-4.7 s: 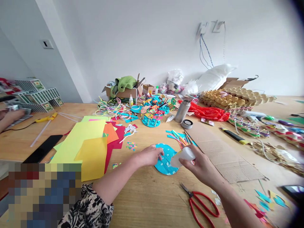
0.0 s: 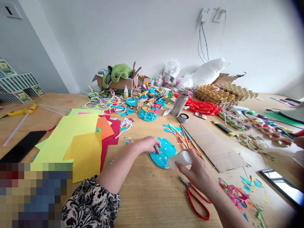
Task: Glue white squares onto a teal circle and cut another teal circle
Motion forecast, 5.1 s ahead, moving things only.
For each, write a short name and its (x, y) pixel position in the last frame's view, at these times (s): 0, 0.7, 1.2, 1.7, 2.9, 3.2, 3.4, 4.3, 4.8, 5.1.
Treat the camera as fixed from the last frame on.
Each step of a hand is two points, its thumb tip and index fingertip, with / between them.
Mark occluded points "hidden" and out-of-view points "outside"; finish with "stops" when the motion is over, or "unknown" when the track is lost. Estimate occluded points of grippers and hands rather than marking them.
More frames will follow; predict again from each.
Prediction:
translucent white glue bottle: (180, 159) (170, 156) (170, 157) (184, 159) (166, 149) (178, 148) (175, 144) (169, 152) (174, 156) (168, 158)
right hand: (178, 160)/(181, 158) (169, 158)/(172, 154) (168, 159)/(171, 155) (180, 160)/(182, 156) (166, 152)/(169, 149) (175, 148)/(179, 147) (175, 144)/(180, 143) (169, 154)/(173, 151) (171, 154)/(175, 152) (167, 161)/(168, 153)

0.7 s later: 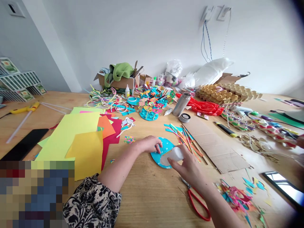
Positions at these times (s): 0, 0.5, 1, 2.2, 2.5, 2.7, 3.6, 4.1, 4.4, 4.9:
translucent white glue bottle: (172, 156) (172, 157) (186, 159) (168, 149) (180, 149) (177, 144) (171, 153) (176, 156) (169, 158) (179, 152)
right hand: (171, 158)/(174, 155) (170, 159)/(173, 156) (182, 160)/(184, 157) (168, 152)/(171, 149) (177, 148)/(181, 147) (177, 144)/(182, 143) (171, 154)/(175, 151) (173, 155)/(177, 153) (169, 162)/(170, 153) (176, 153)/(179, 148)

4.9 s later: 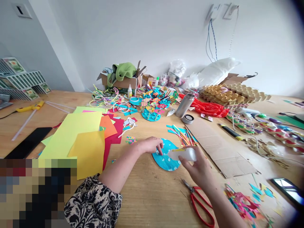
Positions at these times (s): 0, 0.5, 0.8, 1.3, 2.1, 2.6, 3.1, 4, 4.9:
translucent white glue bottle: (182, 154) (180, 148) (183, 151) (172, 156) (172, 153) (173, 155) (187, 152) (183, 143) (169, 139)
left hand: (153, 149)/(163, 151) (153, 149)/(166, 146) (155, 149)/(166, 145) (163, 146)/(165, 143) (167, 137)/(166, 142) (168, 137)/(166, 142) (168, 139)/(166, 147) (181, 172)/(169, 163) (183, 176)/(171, 164)
right hand: (178, 155)/(182, 150) (178, 150)/(183, 146) (180, 151)/(186, 148) (170, 158)/(174, 152) (170, 153)/(174, 151) (174, 152)/(178, 155) (188, 148)/(190, 149) (180, 141)/(185, 143) (169, 137)/(174, 139)

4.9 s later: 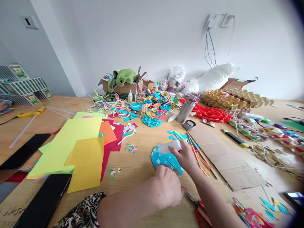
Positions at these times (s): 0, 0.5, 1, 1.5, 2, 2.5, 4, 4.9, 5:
translucent white glue bottle: (170, 147) (168, 145) (183, 152) (168, 148) (167, 150) (175, 149) (173, 150) (169, 151) (170, 151)
left hand: (186, 189)/(173, 174) (187, 192)/(173, 177) (186, 194)/(172, 173) (186, 195)/(174, 174) (185, 195)/(174, 176) (185, 195)/(174, 174) (185, 196)/(174, 174) stops
right hand: (170, 145)/(176, 147) (168, 145)/(173, 146) (183, 147)/(184, 148) (168, 146)/(171, 148) (167, 147)/(171, 148) (174, 146)/(179, 148) (172, 148)/(176, 149) (168, 150)/(173, 151) (169, 149)/(173, 150)

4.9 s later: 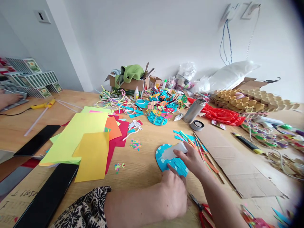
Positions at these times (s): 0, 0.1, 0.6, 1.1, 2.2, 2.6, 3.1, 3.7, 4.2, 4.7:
translucent white glue bottle: (174, 151) (175, 151) (186, 149) (192, 152) (188, 152) (196, 154) (182, 151) (197, 164) (186, 157) (199, 167)
left hand: (188, 199)/(179, 175) (188, 199)/(179, 175) (189, 200)/(177, 173) (188, 201)/(178, 173) (189, 201)/(177, 173) (190, 202)/(178, 173) (191, 202)/(177, 174) (169, 172)/(168, 170) (165, 166)/(169, 167) (164, 165)/(168, 167)
right hand: (174, 149)/(178, 151) (174, 148)/(179, 150) (186, 148)/(189, 148) (193, 151)/(195, 151) (188, 149)/(191, 150) (193, 151)/(197, 152) (187, 151)/(192, 152) (196, 161)/(200, 162) (190, 158)/(194, 158) (196, 163)/(199, 163)

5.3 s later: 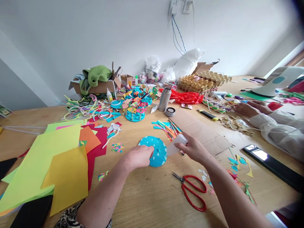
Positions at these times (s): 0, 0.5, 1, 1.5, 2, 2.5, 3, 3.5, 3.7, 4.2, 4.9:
translucent white glue bottle: (176, 145) (170, 150) (161, 151) (168, 144) (167, 143) (169, 152) (172, 152) (176, 147) (177, 146) stops
right hand: (175, 144)/(177, 143) (169, 149)/(172, 147) (161, 152)/(165, 149) (167, 143)/(172, 143) (167, 141)/(172, 142) (167, 151)/(172, 150) (172, 152)/(175, 150) (175, 146)/(178, 145) (177, 146)/(180, 145) (176, 146)/(179, 146) (179, 144)/(180, 141)

